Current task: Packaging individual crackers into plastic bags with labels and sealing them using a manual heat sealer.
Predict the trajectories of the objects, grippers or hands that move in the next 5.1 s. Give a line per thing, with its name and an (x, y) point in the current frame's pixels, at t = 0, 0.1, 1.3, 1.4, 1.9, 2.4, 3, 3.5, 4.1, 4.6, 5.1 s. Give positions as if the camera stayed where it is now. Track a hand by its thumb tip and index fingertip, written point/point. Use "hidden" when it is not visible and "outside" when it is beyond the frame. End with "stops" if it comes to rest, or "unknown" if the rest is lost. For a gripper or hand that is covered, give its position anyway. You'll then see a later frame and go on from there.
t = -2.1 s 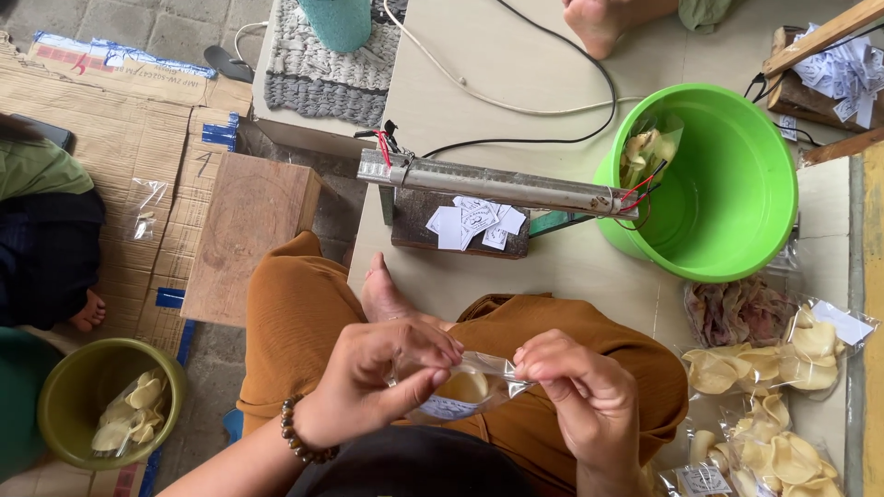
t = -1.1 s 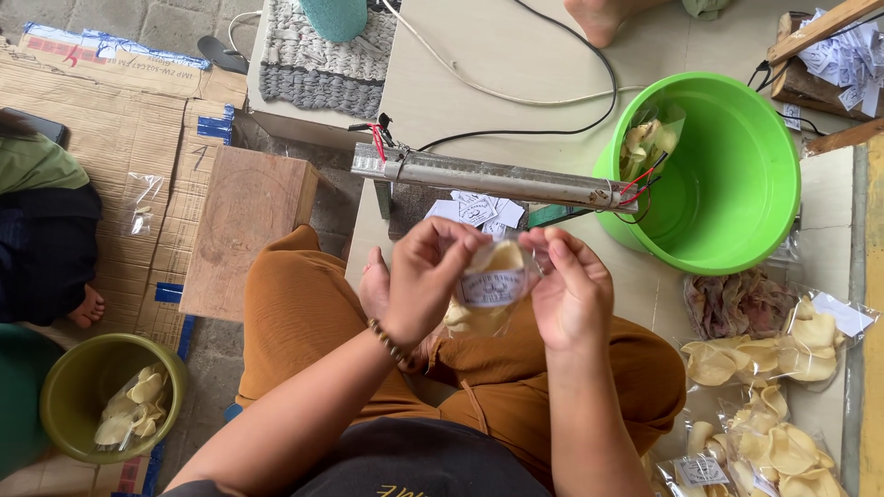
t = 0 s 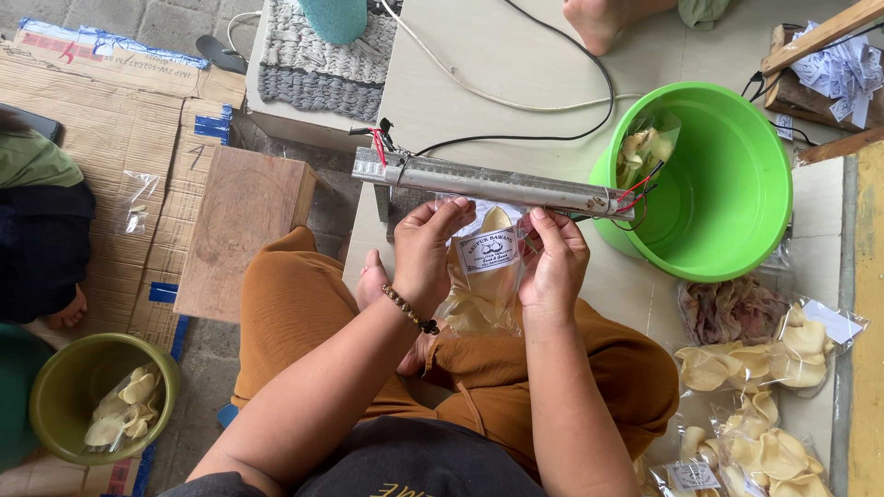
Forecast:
clear labeled bag of crackers: (485, 269) (485, 269) (485, 268) (485, 271) (476, 354) (475, 378) (469, 392) (469, 406) (481, 429) (564, 462) hidden
left hand: (468, 199)/(462, 203) (467, 199)/(461, 203) (465, 199)/(460, 204) (465, 203)/(461, 210) (463, 315)/(457, 323) (458, 352)/(456, 354) (451, 336)/(443, 344) (462, 373)/(483, 303) (484, 459)/(488, 401) outside/(565, 496) (422, 348)/(420, 287)
right hand: (534, 210)/(538, 212) (534, 210)/(538, 212) (533, 210)/(537, 211) (536, 216)/(540, 217) (571, 325)/(580, 317) (535, 362)/(523, 342) (557, 349)/(559, 355) (557, 399)/(551, 358) (495, 442)/(481, 366) (585, 467)/(558, 412) (672, 353)/(704, 291)

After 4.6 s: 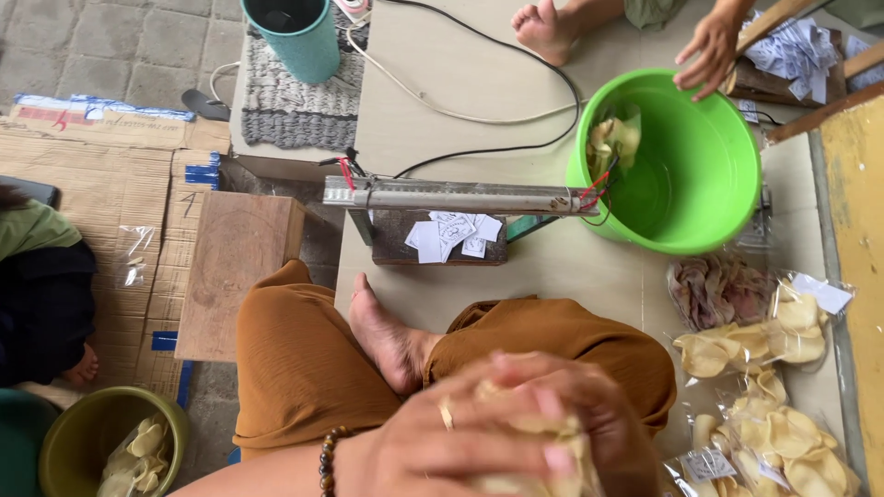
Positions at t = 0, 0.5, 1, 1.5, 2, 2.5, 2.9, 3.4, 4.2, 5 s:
clear plastic bag of crackers: (608, 142) (608, 142) (608, 142) (608, 142) (623, 85) (733, 233) (481, 429) (438, 470) (353, 414) (349, 388)
left hand: (482, 485)/(531, 471) (404, 356)/(396, 297) (311, 305)/(308, 302) (318, 301)/(306, 300) (329, 293)/(312, 295) (327, 301)/(315, 303) (433, 368)/(461, 294) (447, 429)/(467, 387) (355, 417)/(387, 345) (381, 402)/(404, 317)
right hand: (555, 446)/(528, 397) (652, 336)/(675, 272) (527, 301)/(525, 282) (634, 170)/(634, 152) (619, 141)/(620, 140) (717, 293)/(718, 292) (555, 343)/(558, 347) (456, 396)/(452, 390) (425, 245)/(433, 214) (472, 241)/(463, 233)

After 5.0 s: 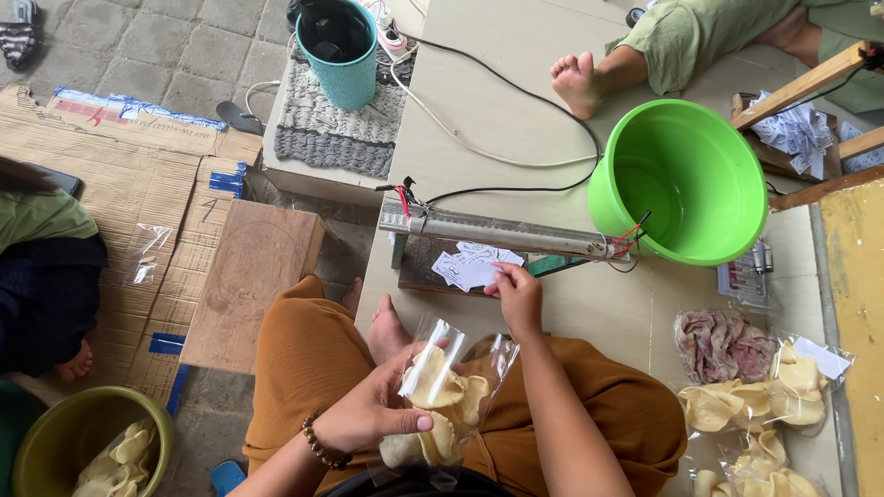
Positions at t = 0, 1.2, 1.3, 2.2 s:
clear plastic bag of crackers: (442, 403) (462, 422) (466, 426) (460, 439)
white printed paper label: (493, 275) (495, 381) (492, 399) (482, 411)
left hand: (431, 423)/(449, 342) (456, 439)/(473, 375) (458, 438)/(473, 372) (467, 418)/(479, 394)
right hand: (499, 275)/(491, 267) (597, 389)/(526, 363) (589, 401)/(516, 378) (499, 420)/(486, 400)

